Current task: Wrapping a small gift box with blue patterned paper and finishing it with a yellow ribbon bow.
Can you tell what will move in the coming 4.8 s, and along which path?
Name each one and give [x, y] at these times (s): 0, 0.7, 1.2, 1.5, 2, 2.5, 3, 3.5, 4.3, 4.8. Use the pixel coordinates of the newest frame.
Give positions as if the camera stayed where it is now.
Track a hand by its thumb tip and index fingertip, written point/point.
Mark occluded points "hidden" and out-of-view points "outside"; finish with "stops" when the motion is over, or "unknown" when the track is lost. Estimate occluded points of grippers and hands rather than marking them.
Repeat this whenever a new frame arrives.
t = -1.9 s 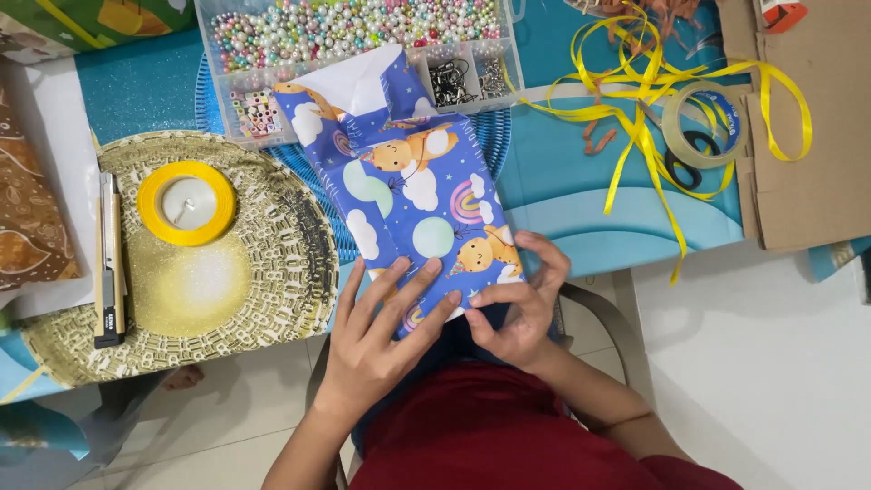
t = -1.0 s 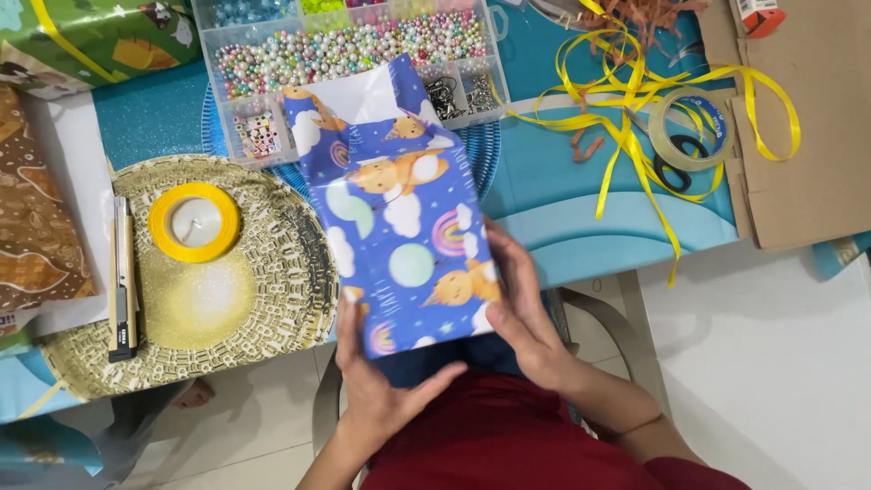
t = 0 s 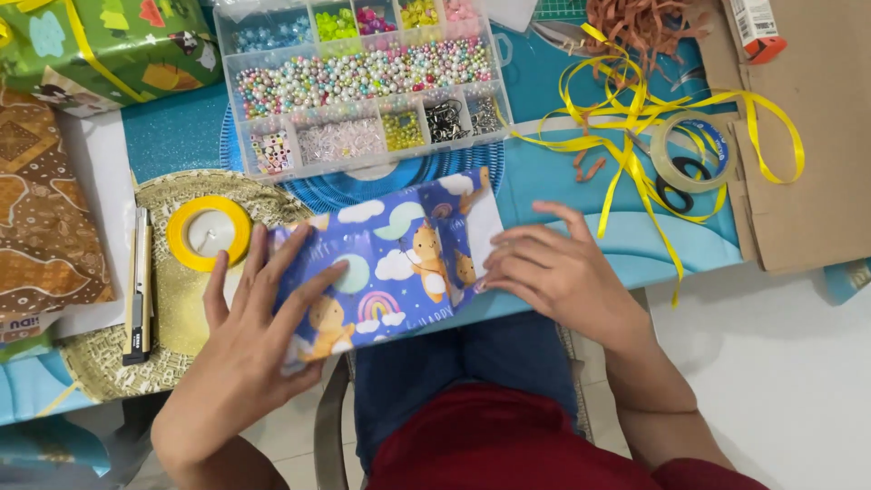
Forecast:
gift box in blue patterned paper: [367, 272] [388, 257] [389, 264] [393, 247] stops
left hand: [326, 361]/[338, 271] [489, 335]/[485, 247] [481, 327]/[473, 265] [468, 284]/[481, 266] [463, 290]/[482, 290] [486, 320]/[486, 290] [483, 322]/[487, 270] [481, 309]/[479, 284] [487, 312]/[476, 279] [484, 304]/[469, 261]
right hand: [482, 283]/[491, 281] [493, 296]/[489, 284] [528, 304]/[533, 294] [468, 330]/[482, 295] [514, 308]/[518, 296] [520, 267]/[525, 264] [494, 222]/[493, 232] [479, 229]/[481, 235] [527, 320]/[519, 284] [474, 314]/[475, 262]

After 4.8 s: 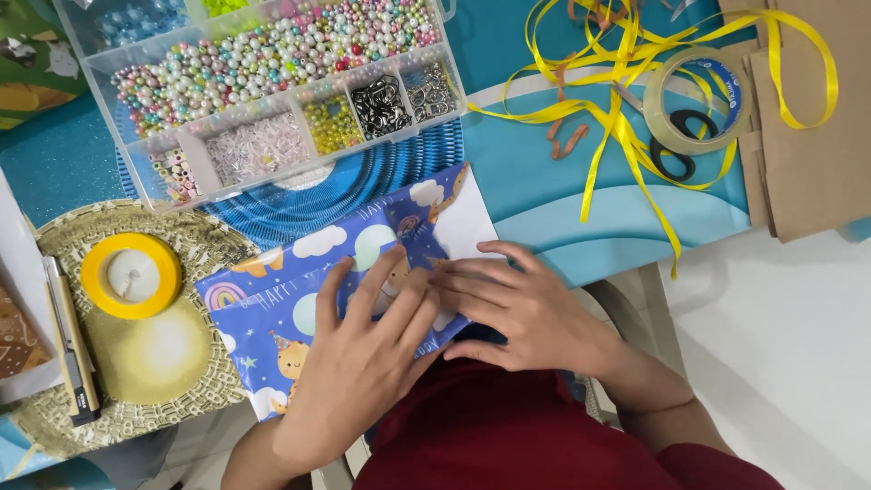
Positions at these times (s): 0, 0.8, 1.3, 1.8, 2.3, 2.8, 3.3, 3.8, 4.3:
left hand: [447, 338]/[424, 293] [434, 333]/[429, 326] [444, 341]/[425, 331] [424, 338]/[430, 333] [424, 327]/[428, 329] [428, 333]/[424, 345] [434, 341]/[429, 340] [446, 342]/[439, 300] [445, 344]/[439, 318]
right hand: [437, 353]/[433, 293] [479, 289]/[483, 279] [432, 248]/[435, 256] [424, 243]/[415, 251] [409, 254]/[428, 214] [422, 242]/[432, 206] [430, 364]/[428, 314] [456, 301]/[438, 298] [427, 261]/[420, 247]

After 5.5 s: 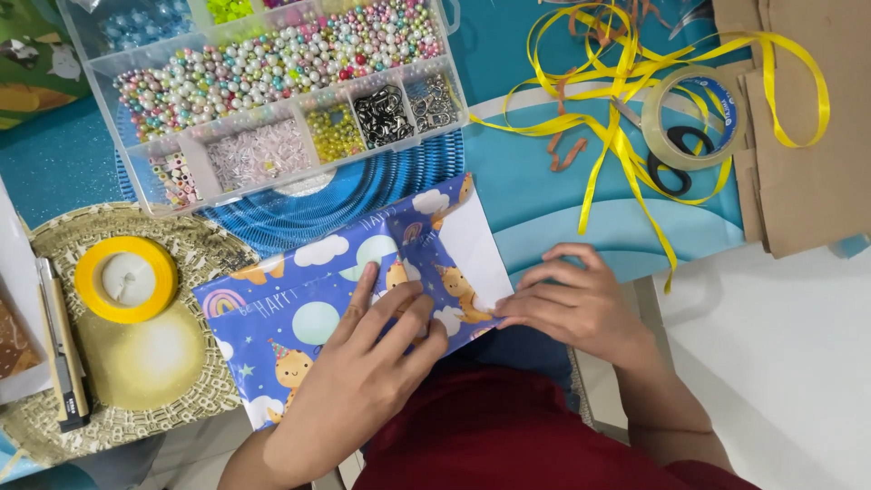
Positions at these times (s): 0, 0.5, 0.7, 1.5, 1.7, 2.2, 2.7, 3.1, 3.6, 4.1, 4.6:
left hand: [423, 329]/[429, 332] [435, 340]/[440, 318] [452, 347]/[437, 324] [440, 348]/[437, 324] [437, 351]/[433, 330] [451, 329]/[429, 338] [423, 334]/[435, 336] [427, 341]/[433, 343] [446, 345]/[435, 334] [459, 355]/[434, 334] [449, 346]/[429, 340]
right hand: [495, 319]/[499, 309] [454, 334]/[458, 318] [445, 335]/[453, 313] [481, 323]/[491, 302] [478, 321]/[493, 296] [482, 310]/[489, 294] [467, 313]/[475, 306] [470, 347]/[480, 306] [500, 300]/[504, 293] [475, 315]/[475, 303] [456, 264]/[454, 268]

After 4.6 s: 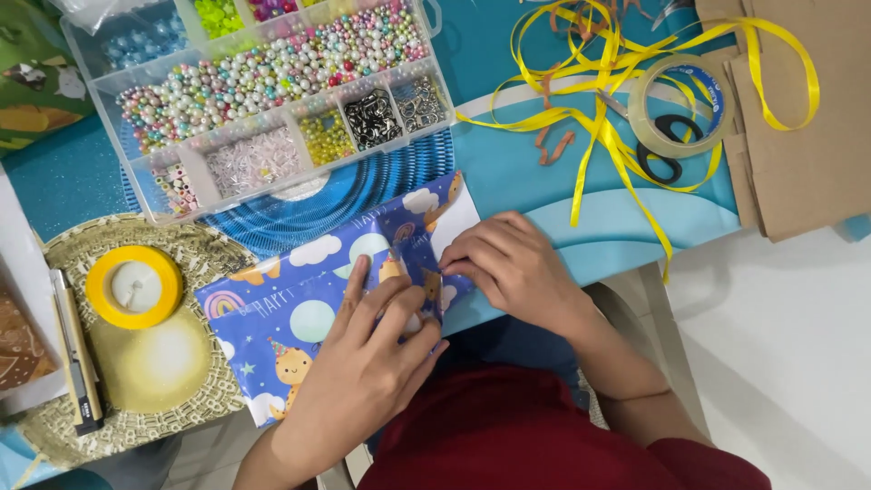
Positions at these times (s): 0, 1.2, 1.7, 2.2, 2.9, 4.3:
gift box in blue patterned paper: [329, 302] [328, 307] [336, 308] [336, 310] [337, 311] [329, 323]
left hand: [444, 339]/[424, 334] [433, 350]/[431, 332] [414, 349]/[434, 338] [417, 350]/[433, 339] [427, 352]/[430, 341] [457, 334]/[419, 304]
right hand: [449, 260]/[447, 264] [410, 257]/[405, 238] [430, 281]/[432, 241] [442, 355]/[435, 318] [414, 347]/[415, 253] [439, 231]/[440, 234]

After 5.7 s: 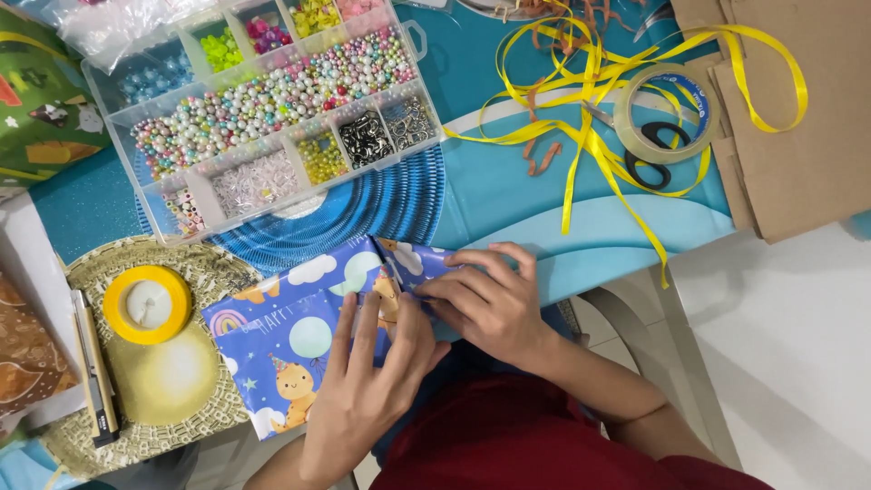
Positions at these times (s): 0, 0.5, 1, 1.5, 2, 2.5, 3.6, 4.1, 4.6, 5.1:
left hand: [451, 345]/[419, 309] [451, 343]/[414, 306] [438, 339]/[413, 320] [475, 349]/[414, 301] [464, 334]/[410, 309] [461, 332]/[415, 304] [462, 349]/[424, 323] [464, 348]/[420, 331] stops
right hand: [425, 289]/[423, 287] [435, 300]/[450, 327] [486, 313]/[483, 313] [440, 291]/[435, 283] [450, 286]/[452, 272] [459, 279]/[468, 246] [440, 296]/[416, 264] [445, 292]/[416, 265] [456, 308]/[436, 265] [471, 321]/[459, 269]

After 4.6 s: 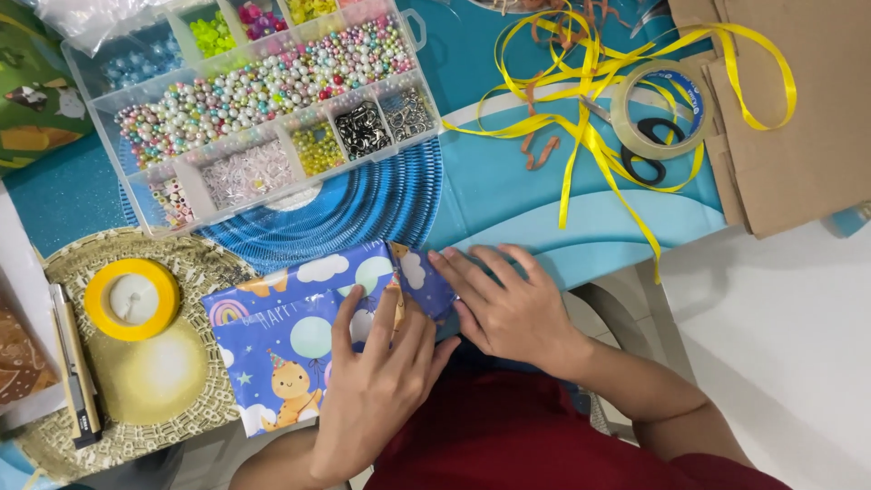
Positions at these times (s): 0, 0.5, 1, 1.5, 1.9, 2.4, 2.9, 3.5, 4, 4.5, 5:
gift box in blue patterned paper: [327, 333] [326, 334] [333, 329] [396, 345] [391, 298] [378, 289] [377, 290] [368, 290] [375, 300] [335, 325] [369, 310]
left hand: [458, 331]/[414, 321] [458, 336]/[415, 325] [428, 369]/[444, 359] [379, 437]/[237, 355] [374, 380]/[334, 333] [330, 359]/[337, 328] [364, 364]/[342, 364] [357, 375]/[385, 351] [373, 356]/[323, 305] [368, 358]/[343, 312] [365, 375]/[358, 366]
right hand: [453, 301]/[432, 257] [468, 314]/[456, 261] [458, 331]/[465, 286] [466, 321]/[494, 248] [467, 333]/[440, 279] [437, 333]/[422, 305] [425, 338]/[443, 318] [405, 350]/[440, 311] [422, 405]/[429, 355] [314, 420]/[287, 385] [420, 374]/[429, 320]

